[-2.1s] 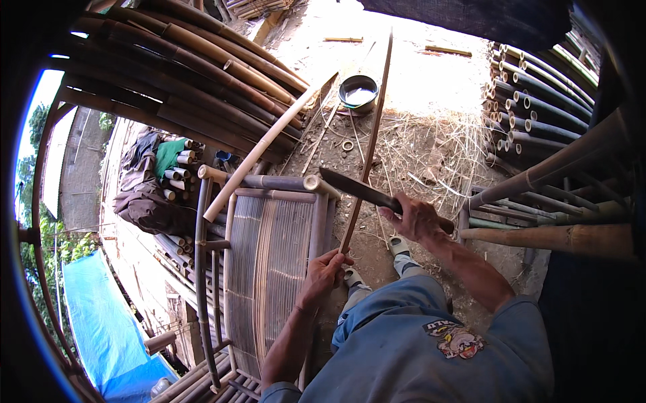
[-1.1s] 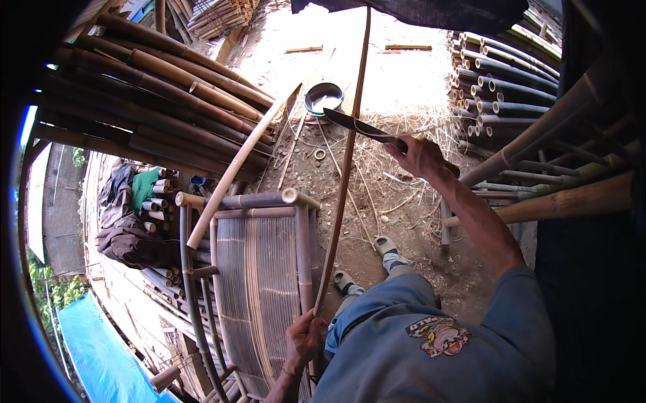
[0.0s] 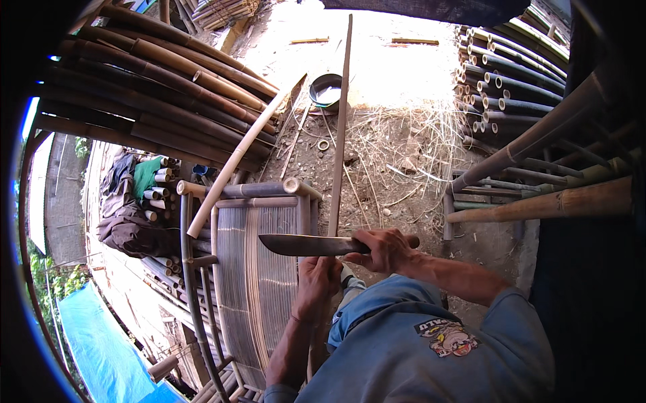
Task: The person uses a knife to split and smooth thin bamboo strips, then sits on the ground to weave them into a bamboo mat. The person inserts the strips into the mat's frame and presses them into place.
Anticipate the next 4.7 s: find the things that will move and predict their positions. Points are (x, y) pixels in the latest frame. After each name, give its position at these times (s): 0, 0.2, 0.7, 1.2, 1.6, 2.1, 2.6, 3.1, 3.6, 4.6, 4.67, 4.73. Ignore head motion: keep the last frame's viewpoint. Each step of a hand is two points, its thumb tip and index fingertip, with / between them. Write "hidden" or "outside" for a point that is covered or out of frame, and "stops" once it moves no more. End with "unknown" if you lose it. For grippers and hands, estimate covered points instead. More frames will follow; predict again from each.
large machete knife: (333, 246) (344, 212) (400, 113) (448, 83) (502, 94) (460, 114) (331, 238) (360, 188) (350, 198) (388, 141) (394, 142) (383, 148)
long thin bamboo strip: (338, 171) (335, 172) (364, 185) (385, 210) (396, 235) (351, 212) (336, 159) (343, 179) (322, 176) (362, 196) stops
left hand: (331, 249)/(337, 237) (329, 256)/(335, 243) (319, 330)/(330, 318) (294, 361)/(306, 358) (282, 369)/(293, 374) (282, 347)/(293, 346) (327, 250)/(334, 251) (328, 284)/(336, 282) (312, 272)/(325, 286) (319, 335)/(325, 345) (321, 338)/(328, 343) (321, 329)/(331, 327)
right hand: (349, 257)/(358, 237) (349, 227)/(363, 223) (402, 122)/(411, 139) (454, 89)/(466, 95) (490, 88)/(504, 87) (451, 114)/(467, 125) (335, 247)/(351, 232) (357, 197)/(374, 192) (353, 212)/(372, 208) (379, 148)/(368, 158) (370, 153)/(366, 162) (360, 163)/(360, 172)

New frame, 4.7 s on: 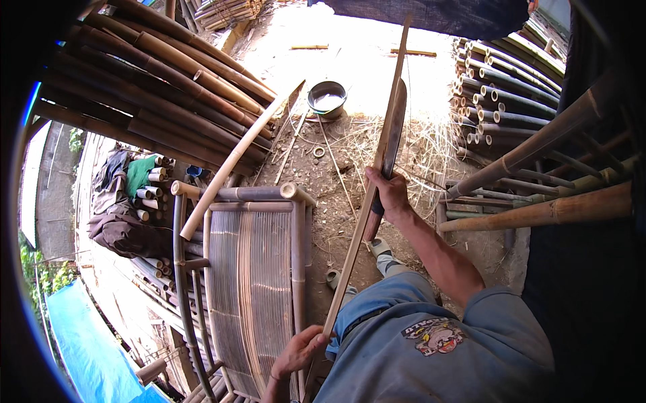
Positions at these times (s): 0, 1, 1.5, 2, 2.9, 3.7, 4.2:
large machete knife: (390, 156) (330, 217) (327, 243) (389, 115) (338, 232) (394, 126) (461, 115)
long thin bamboo strip: (367, 201) (332, 180) (333, 183) (359, 207) (341, 171) (365, 208) (336, 232)
left hand: (324, 332)/(333, 331) (324, 271)/(332, 265) (328, 280)/(336, 275) (320, 349)/(330, 346) (333, 251)/(336, 245) (330, 337)/(334, 330) (301, 352)/(303, 348)
right hand: (367, 170)/(366, 179) (337, 230)/(353, 215) (339, 244)/(354, 229) (396, 129)/(409, 133) (343, 245)/(355, 223) (400, 137)/(414, 145) (445, 91)/(456, 114)

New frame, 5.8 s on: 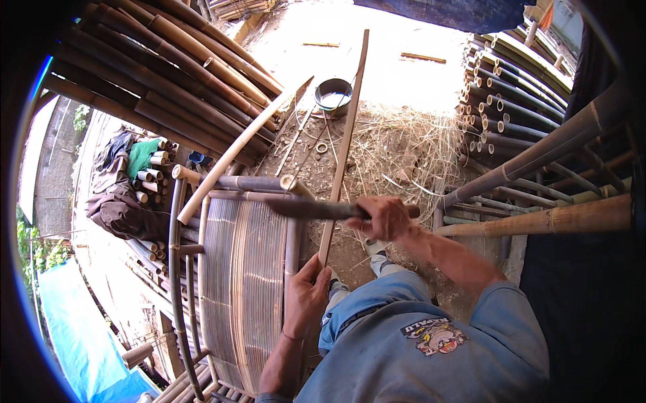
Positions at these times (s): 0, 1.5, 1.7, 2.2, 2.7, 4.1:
large machete knife: (338, 211) (445, 114) (381, 152) (341, 223) (366, 170) (395, 146)
long thin bamboo strip: (340, 169) (344, 209) (334, 180) (337, 168) (349, 179) (365, 187)
left hand: (332, 272)/(328, 255) (305, 337)/(309, 326) (321, 273)/(322, 262) (331, 245)/(333, 236) (335, 269)/(333, 254) (327, 302)/(335, 301)
right hand: (354, 214)/(366, 209) (443, 106)/(439, 132) (389, 167)/(398, 177) (347, 229)/(364, 222) (367, 184)/(381, 191) (374, 158)/(372, 165)

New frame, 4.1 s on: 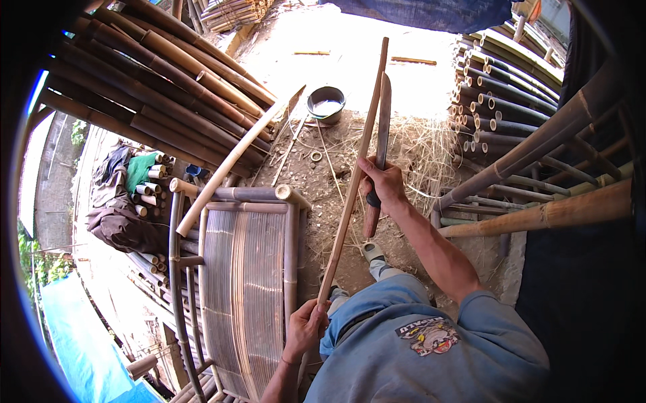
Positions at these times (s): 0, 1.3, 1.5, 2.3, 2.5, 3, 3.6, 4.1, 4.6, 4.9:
large machete knife: (382, 149) (361, 173) (373, 162) (391, 126) (322, 220) (342, 183) (410, 101) (314, 237) (365, 142) (375, 127)
long thin bamboo strip: (353, 191) (338, 210) (338, 219) (320, 222) (315, 172) (332, 194) (358, 231) (312, 190) (340, 202) (337, 214)
left hand: (322, 306)/(330, 306) (320, 307)/(322, 302) (313, 338)/(314, 334) (298, 328)/(303, 319) (305, 250)/(317, 245) (321, 272)/(331, 266) (302, 366)/(311, 359) (300, 249)/(316, 242) (315, 307)/(330, 301) (301, 350)/(315, 342)
right hand: (361, 163)/(360, 170) (359, 186)/(377, 185) (374, 170)/(393, 172) (395, 137)/(406, 154) (330, 233)/(349, 219) (346, 194)/(364, 189) (411, 107)/(425, 125) (322, 249)/(343, 229) (366, 161)/(381, 166) (381, 140)/(397, 142)

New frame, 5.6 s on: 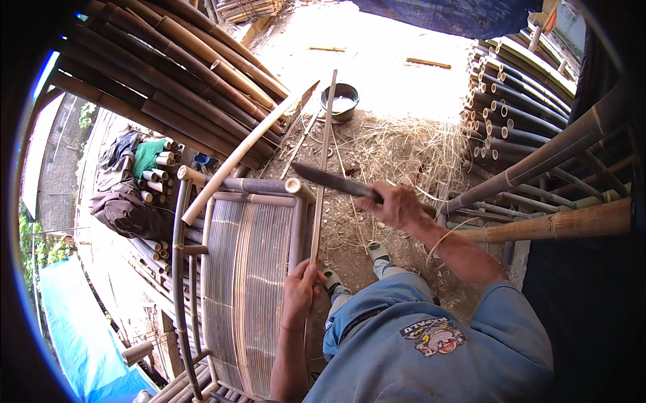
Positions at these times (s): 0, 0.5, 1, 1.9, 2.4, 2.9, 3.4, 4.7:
large machete knife: (357, 189) (372, 166) (401, 116) (369, 164) (361, 183) (312, 220) (314, 237) (334, 219)
long thin bamboo strip: (320, 196) (349, 193) (353, 221) (355, 205) (344, 238) (293, 219) (308, 202) (338, 201)
left hand: (314, 268)/(321, 266) (334, 281)/(339, 276) (311, 358)/(315, 350) (337, 272)/(356, 275) (329, 289)/(345, 294) (297, 267)/(303, 257) (311, 268)/(315, 257) (325, 302)/(325, 287)
right hand: (363, 203)/(379, 198) (369, 178)/(385, 180) (412, 123)/(423, 133) (353, 175)/(357, 184) (347, 186)/(345, 193) (318, 237)/(338, 224) (323, 238)/(340, 228) (353, 220)/(362, 208)

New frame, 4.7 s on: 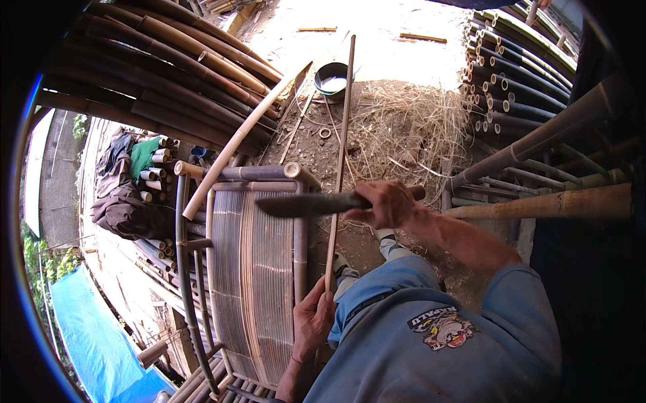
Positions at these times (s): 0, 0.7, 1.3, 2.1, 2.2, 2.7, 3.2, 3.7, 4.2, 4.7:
large machete knife: (335, 204) (380, 130) (363, 136) (352, 163) (382, 122) (446, 83) (375, 114) (352, 153) (345, 179) (352, 150)
long thin bamboo strip: (338, 183) (355, 194) (317, 177) (342, 179) (352, 184) (346, 208) (354, 215) (335, 183) (332, 189) (345, 191)
left hand: (331, 292)/(330, 275) (320, 333)/(320, 316) (318, 260)/(328, 255) (325, 291)/(328, 283) (326, 303)/(329, 294) (311, 346)/(327, 344) (328, 311)/(345, 303) (330, 253)/(336, 242) (334, 256)/(334, 240) (341, 282)/(343, 264)
right hand: (355, 203)/(363, 189) (390, 138)/(401, 141) (374, 152)/(390, 159) (368, 164)/(382, 167) (385, 137)/(397, 144) (442, 74)/(437, 94) (358, 118)/(361, 130) (357, 172)/(369, 163) (345, 202)/(364, 193) (357, 160)/(375, 156)

